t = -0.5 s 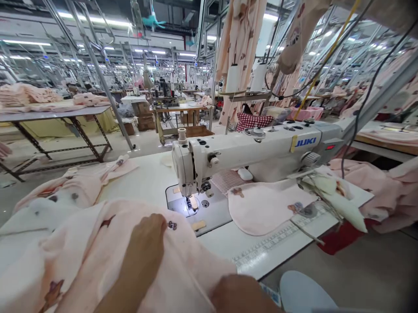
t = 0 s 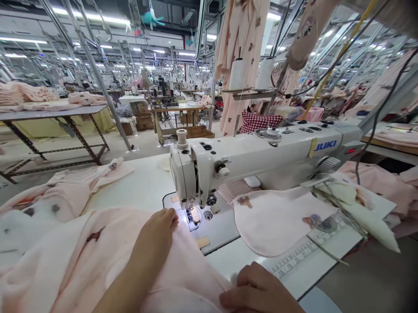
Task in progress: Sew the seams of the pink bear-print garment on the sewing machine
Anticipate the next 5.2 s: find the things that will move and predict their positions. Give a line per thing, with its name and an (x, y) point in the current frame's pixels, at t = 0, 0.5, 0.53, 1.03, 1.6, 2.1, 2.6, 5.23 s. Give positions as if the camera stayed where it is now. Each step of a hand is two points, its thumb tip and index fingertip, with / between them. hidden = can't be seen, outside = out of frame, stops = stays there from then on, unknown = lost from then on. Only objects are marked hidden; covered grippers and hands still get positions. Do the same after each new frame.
pink bear-print garment: (124, 265) (126, 262) (127, 261) (127, 263) (138, 250) (152, 251) (155, 250) outside
left hand: (172, 221)/(174, 229) (174, 220)/(175, 224) (174, 221)/(175, 224) (176, 228)/(180, 231) (191, 243)/(194, 222) (201, 274)/(198, 249) (198, 276)/(199, 250) (106, 312)/(104, 282)

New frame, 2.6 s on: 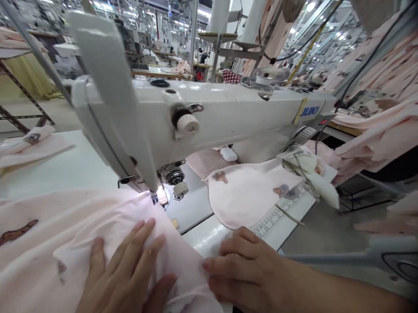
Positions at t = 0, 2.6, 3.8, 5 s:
pink bear-print garment: (91, 252) hidden hidden (67, 280)
right hand: (220, 291)/(211, 284) (205, 298)/(211, 281) outside (210, 311)/(207, 309)

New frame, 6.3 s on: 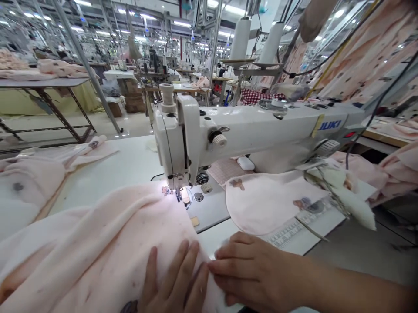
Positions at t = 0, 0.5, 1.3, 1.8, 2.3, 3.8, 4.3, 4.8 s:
pink bear-print garment: (111, 252) (102, 208) (119, 188) (107, 216) (91, 278) outside (85, 296) (71, 272)
left hand: (205, 295)/(203, 262) (174, 225)/(179, 208) (169, 211)/(166, 200) (174, 240)/(177, 217) (147, 238)/(153, 218) (120, 223)/(130, 228) (161, 257)/(169, 241) (99, 195)/(105, 179)
right hand: (225, 304)/(215, 280) (188, 219)/(186, 216) (187, 213)/(181, 208) (193, 236)/(188, 232) outside outside outside outside/(167, 295)

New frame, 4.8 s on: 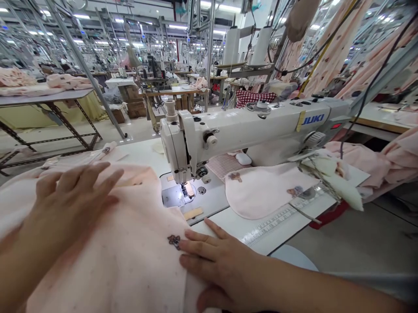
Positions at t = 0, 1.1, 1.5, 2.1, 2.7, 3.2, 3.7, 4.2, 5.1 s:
pink bear-print garment: (111, 243) (119, 241) (120, 241) (128, 223) (134, 222) (133, 218) (135, 214) (132, 203) (131, 211)
left hand: (123, 190)/(125, 179) (185, 232)/(186, 221) (198, 262)/(192, 235) (190, 216)/(188, 201) (184, 225)/(191, 225) (184, 222)/(194, 212) (179, 199)/(183, 197) (168, 173)/(171, 174) (181, 223)/(186, 224)
right hand: (201, 312)/(181, 263) (214, 288)/(210, 275) (194, 214)/(192, 213) (203, 182)/(200, 182) (199, 185)/(198, 184) (199, 185)/(199, 184) (199, 186)/(200, 187) (201, 194)/(200, 194) (200, 198)/(199, 196)

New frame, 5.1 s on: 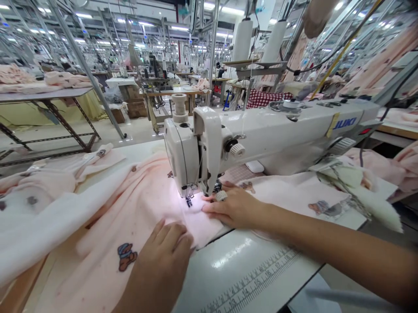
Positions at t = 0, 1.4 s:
pink bear-print garment: (124, 230) (124, 213)
left hand: (187, 245)/(193, 247) (186, 219)/(188, 219)
right hand: (209, 213)/(206, 210) (203, 218)/(198, 214)

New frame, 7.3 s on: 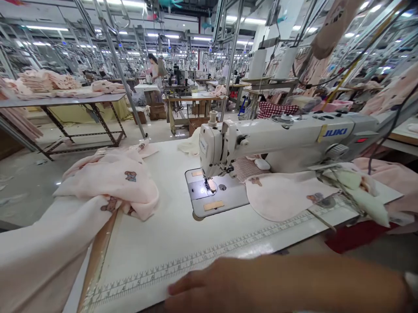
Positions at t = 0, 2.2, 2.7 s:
pink fabric panel: hidden (200, 240) (200, 229)

